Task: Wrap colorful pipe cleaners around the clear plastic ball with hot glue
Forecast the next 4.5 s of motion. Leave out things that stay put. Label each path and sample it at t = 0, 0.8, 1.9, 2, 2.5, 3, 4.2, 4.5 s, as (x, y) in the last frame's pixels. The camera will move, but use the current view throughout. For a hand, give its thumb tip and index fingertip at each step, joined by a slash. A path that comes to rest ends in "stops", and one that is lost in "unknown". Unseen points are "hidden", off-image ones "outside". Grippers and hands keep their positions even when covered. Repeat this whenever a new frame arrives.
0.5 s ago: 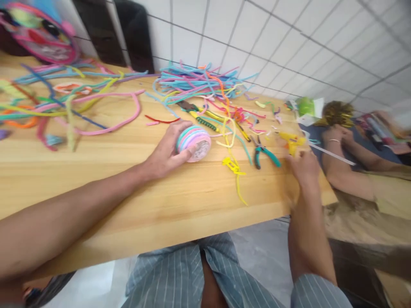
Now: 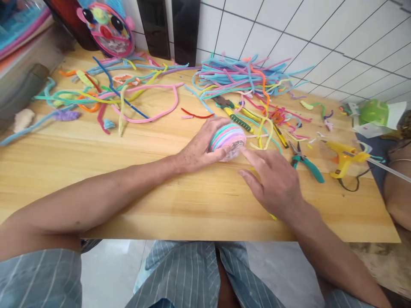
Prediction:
yellow utility knife: (277, 133) (277, 133) (277, 133) (277, 133) (277, 133) (281, 131) (247, 162) (246, 161)
right hand: (241, 168)/(234, 148) (303, 154)/(298, 151) (307, 137)/(308, 139) (308, 135)/(308, 139) (290, 145)/(290, 139) (288, 138)/(282, 135) (251, 170)/(240, 161) (250, 170)/(238, 162)

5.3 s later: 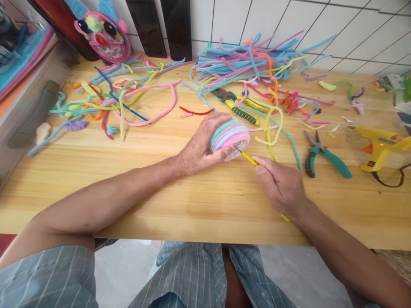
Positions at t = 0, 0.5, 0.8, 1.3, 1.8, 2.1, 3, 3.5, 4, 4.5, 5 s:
yellow utility knife: (250, 159) (251, 158) (249, 158) (253, 160) (303, 110) (300, 114) (291, 125) stops
left hand: (230, 153)/(235, 119) (230, 154)/(234, 119) (230, 154)/(234, 118) (230, 149)/(231, 117) (229, 147)/(231, 119) (229, 148)/(230, 119) (227, 141)/(231, 123) (233, 159)/(234, 123) (233, 165)/(234, 121) (229, 165)/(232, 116) (225, 143)/(224, 111)
right hand: (255, 167)/(243, 159) (255, 166)/(243, 157) (253, 167)/(242, 159) (258, 166)/(247, 158) (302, 119)/(296, 113) (280, 122)/(281, 111) (229, 164)/(242, 121) (230, 163)/(242, 122) (231, 163)/(245, 122) (231, 163)/(246, 122) (245, 150)/(243, 123)

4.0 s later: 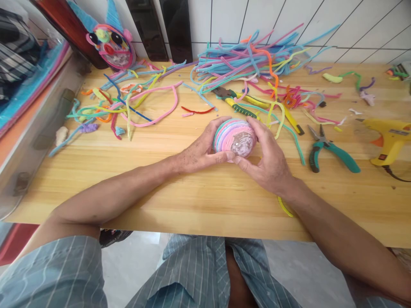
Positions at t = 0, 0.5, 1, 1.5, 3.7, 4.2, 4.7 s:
clear plastic ball wrapped in pastel pipe cleaners: (234, 139) (235, 138) (229, 132) (229, 133) (223, 141) (226, 143) (224, 144)
left hand: (233, 160)/(233, 118) (229, 161)/(231, 113) (224, 140)/(223, 109) (235, 156)/(226, 109) (212, 125)/(221, 110) (215, 127)/(223, 113) (216, 133)/(224, 117)
right hand: (231, 159)/(243, 118) (231, 158)/(245, 118) (244, 145)/(242, 119) (238, 146)/(242, 121) unknown

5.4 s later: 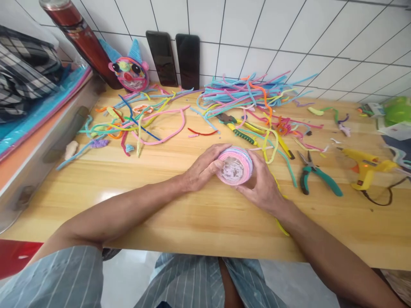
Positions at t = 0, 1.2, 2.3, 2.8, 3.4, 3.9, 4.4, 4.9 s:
left hand: (220, 165)/(234, 145) (228, 159)/(231, 148) (231, 160)/(237, 145) (233, 189)/(236, 144) (235, 191)/(235, 142) (235, 193)/(237, 146) (235, 194)/(238, 146) (232, 176)/(238, 147)

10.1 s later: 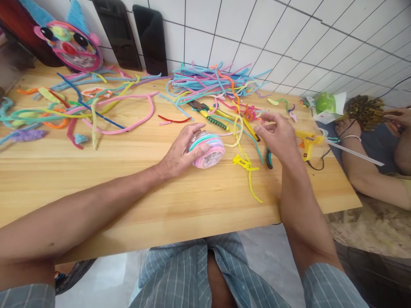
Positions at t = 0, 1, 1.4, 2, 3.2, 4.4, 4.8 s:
clear plastic ball wrapped in pastel pipe cleaners: (207, 151) (205, 151) (206, 150) (191, 153) stops
small bunch of bent yellow pipe cleaner pieces: (243, 163) (262, 116) (260, 102) (212, 88) (211, 81) (175, 77) (182, 82)
left hand: (208, 146)/(206, 126) (199, 135)/(206, 130) (196, 133)/(204, 128) (211, 117)/(203, 115) (203, 109)/(202, 111) (181, 79)/(178, 90) (192, 93)/(191, 103)
right hand: (253, 126)/(258, 120) (261, 126)/(265, 126) (265, 118)/(271, 125) (228, 115)/(230, 122) (220, 105)/(221, 111) (200, 132)/(196, 132) (209, 99)/(214, 107)

